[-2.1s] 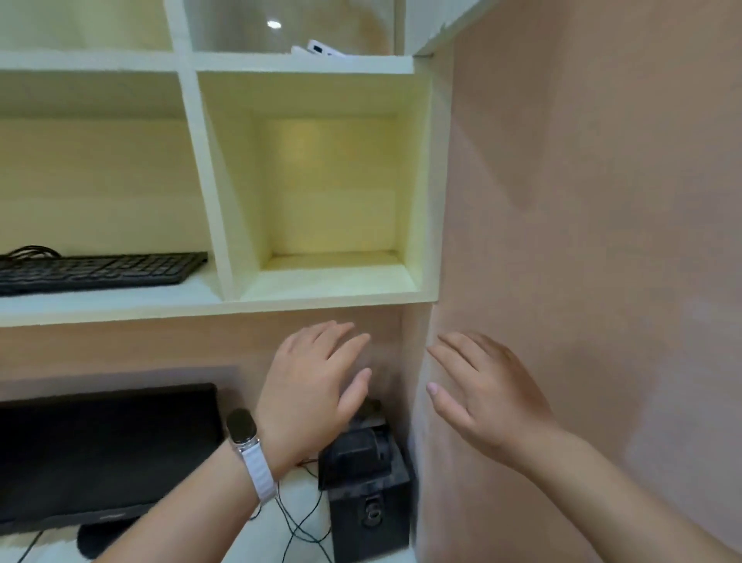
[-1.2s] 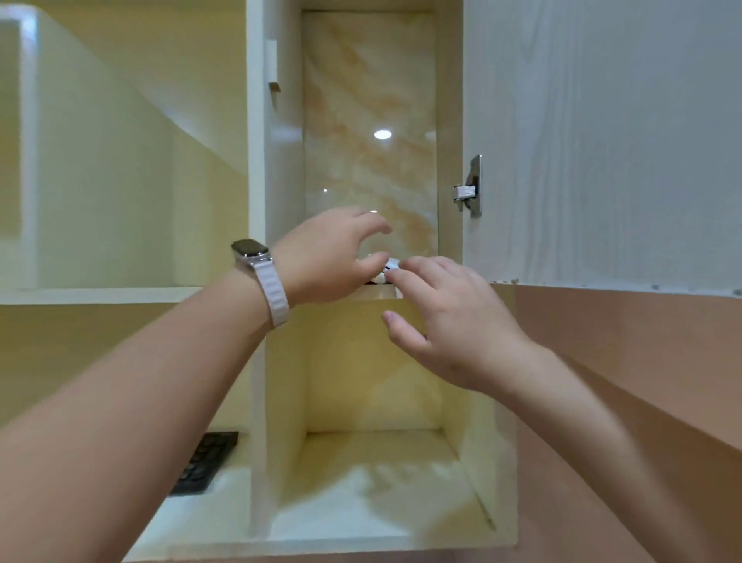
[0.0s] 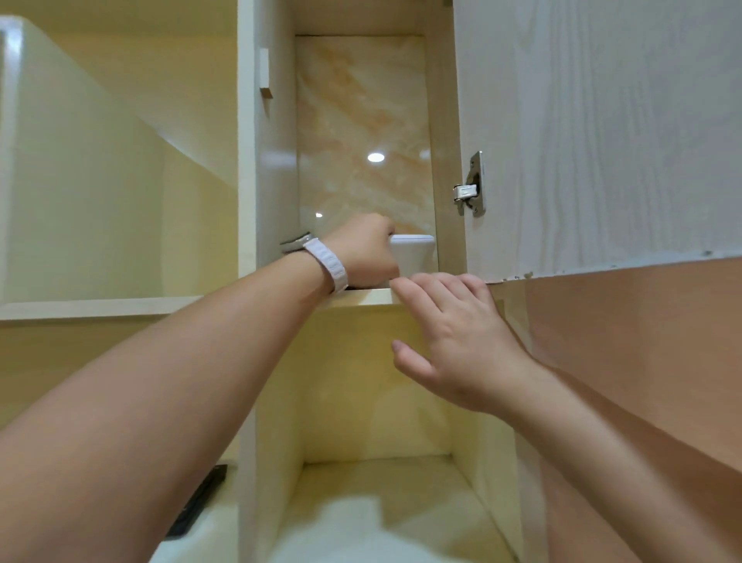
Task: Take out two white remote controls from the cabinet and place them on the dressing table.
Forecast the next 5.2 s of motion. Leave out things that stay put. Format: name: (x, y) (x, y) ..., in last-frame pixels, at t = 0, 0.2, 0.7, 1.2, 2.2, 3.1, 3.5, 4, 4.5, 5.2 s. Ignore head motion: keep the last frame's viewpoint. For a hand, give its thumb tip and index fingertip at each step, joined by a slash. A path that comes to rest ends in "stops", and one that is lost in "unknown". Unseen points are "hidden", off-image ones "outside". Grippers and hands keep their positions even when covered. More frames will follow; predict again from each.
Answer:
wide white power bank: (407, 254) (376, 214) (295, 188) (285, 196) (281, 365) outside hidden hidden hidden hidden
slim white remote control: (370, 282) (370, 282) (355, 276) (353, 276) (414, 314) outside hidden hidden hidden hidden
left hand: (384, 266)/(386, 257) (370, 231)/(358, 222) (290, 217)/(283, 187) (285, 220)/(267, 196) (299, 392)/(278, 384) outside unknown
right hand: (395, 344)/(400, 296) (388, 321)/(389, 290) (351, 273)/(363, 253) (366, 279)/(366, 277) (425, 365)/(426, 357) outside unknown

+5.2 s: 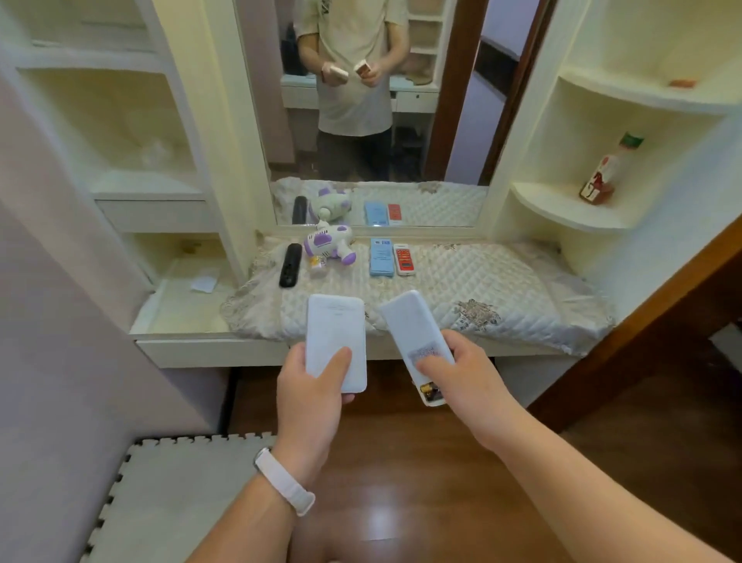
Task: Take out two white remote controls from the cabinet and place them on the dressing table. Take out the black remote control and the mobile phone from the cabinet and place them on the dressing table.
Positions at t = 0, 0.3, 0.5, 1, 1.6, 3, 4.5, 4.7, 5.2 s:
wide white power bank: (336, 342) (380, 314) (413, 297) (482, 235) (452, 241) (438, 235) hidden hidden hidden
slim white remote control: (420, 346) (450, 323) (475, 308) (532, 251) (490, 255) (456, 245) hidden hidden hidden
left hand: (345, 346)/(336, 338) (386, 317)/(381, 309) (419, 300)/(415, 292) (488, 238)/(485, 233) (455, 246)/(451, 238) (439, 243)/(427, 236) outside outside unknown
right hand: (417, 358)/(412, 349) (446, 330)/(442, 320) (471, 315)/(467, 304) (532, 257)/(529, 253) (491, 255)/(486, 256) (460, 248)/(460, 249) (402, 562)/(351, 545) outside outside

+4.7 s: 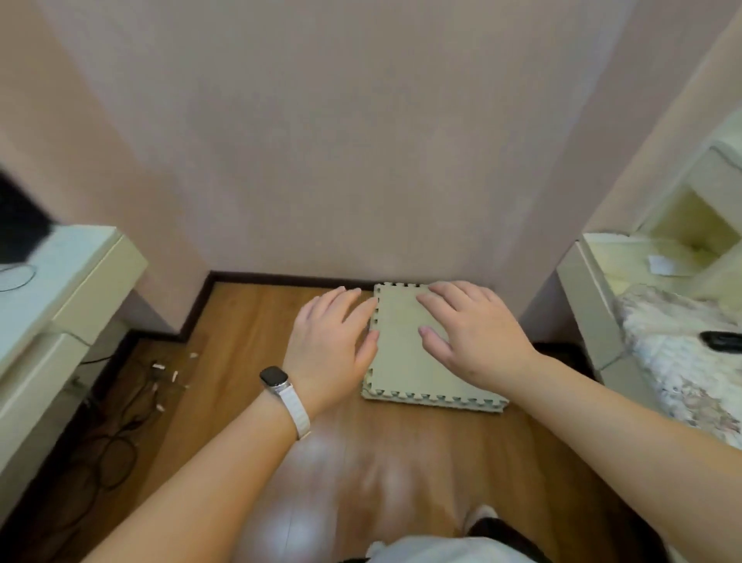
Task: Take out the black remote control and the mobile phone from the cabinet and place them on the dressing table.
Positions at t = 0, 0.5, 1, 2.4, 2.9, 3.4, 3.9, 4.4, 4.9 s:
left hand: (370, 332)/(367, 305) (283, 276)/(272, 255) (235, 230)/(215, 214) outside outside outside outside outside outside
right hand: (425, 329)/(429, 304) (325, 254)/(323, 237) (274, 209)/(261, 198) outside outside outside outside outside outside

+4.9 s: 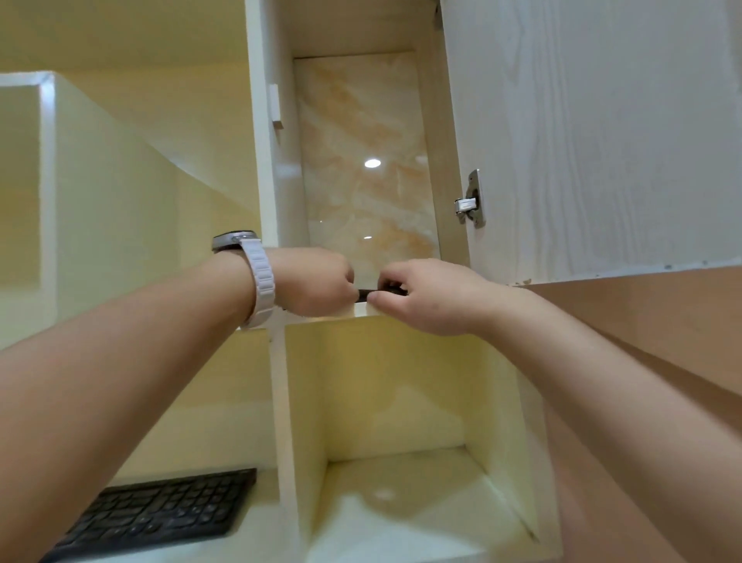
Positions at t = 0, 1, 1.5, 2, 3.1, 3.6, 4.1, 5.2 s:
black phone-like slab: (322, 309) (368, 332) (408, 527) outside hidden hidden hidden hidden
black remote with colored buttons: (385, 293) (515, 351) (551, 519) outside hidden hidden hidden hidden
left hand: (347, 287)/(330, 305) (340, 359)/(332, 339) (400, 542)/(388, 536) outside unknown
right hand: (370, 294)/(384, 302) (508, 372)/(498, 346) outside/(566, 543) outside unknown

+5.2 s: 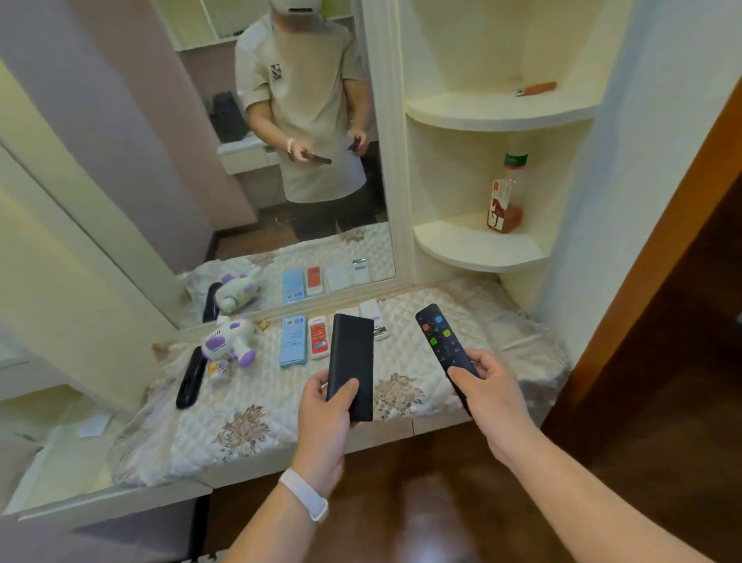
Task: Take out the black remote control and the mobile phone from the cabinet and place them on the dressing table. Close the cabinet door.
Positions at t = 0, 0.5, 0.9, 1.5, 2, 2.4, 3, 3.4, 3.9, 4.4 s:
black phone-like slab: (351, 366) (380, 317) (385, 312) (396, 308) (398, 307) (397, 309) (397, 309) (397, 309) hidden hidden
black remote with colored buttons: (449, 352) (454, 325) (444, 323) (433, 329) (430, 330) (420, 310) (420, 310) hidden hidden hidden
left hand: (353, 380)/(344, 369) (383, 325)/(375, 319) (384, 318)/(379, 315) (394, 319)/(393, 314) (402, 317)/(401, 313) (375, 308)/(369, 304) (308, 351)/(292, 349) (197, 524)/(167, 519) unknown
right hand: (452, 368)/(450, 354) (464, 322)/(460, 312) (444, 312)/(438, 307) (421, 311)/(420, 308) (422, 309)/(423, 310) (390, 286)/(393, 287) (327, 329)/(320, 326) (224, 477)/(197, 465) outside unknown

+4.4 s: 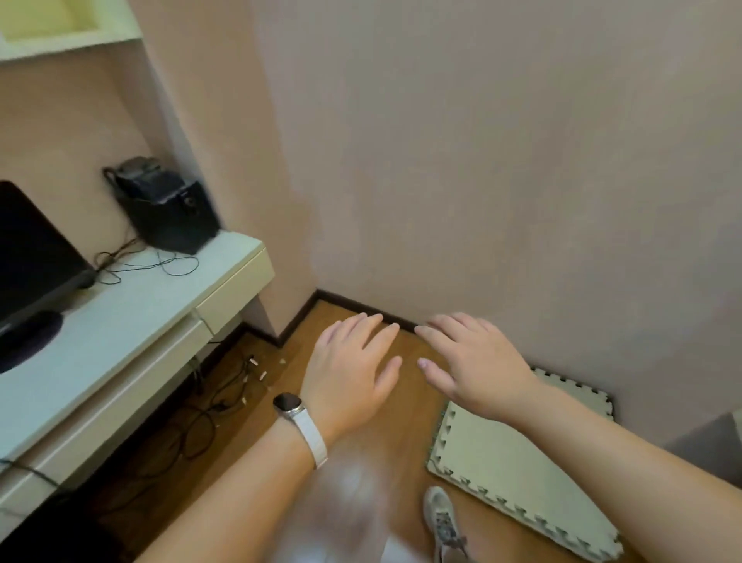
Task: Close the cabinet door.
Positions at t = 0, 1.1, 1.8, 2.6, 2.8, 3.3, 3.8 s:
left hand: (393, 358)/(389, 331) (278, 195)/(264, 179) (151, 102)/(142, 90) outside outside outside outside
right hand: (422, 360)/(424, 335) (310, 180)/(301, 168) (182, 104)/(182, 93) outside outside outside outside

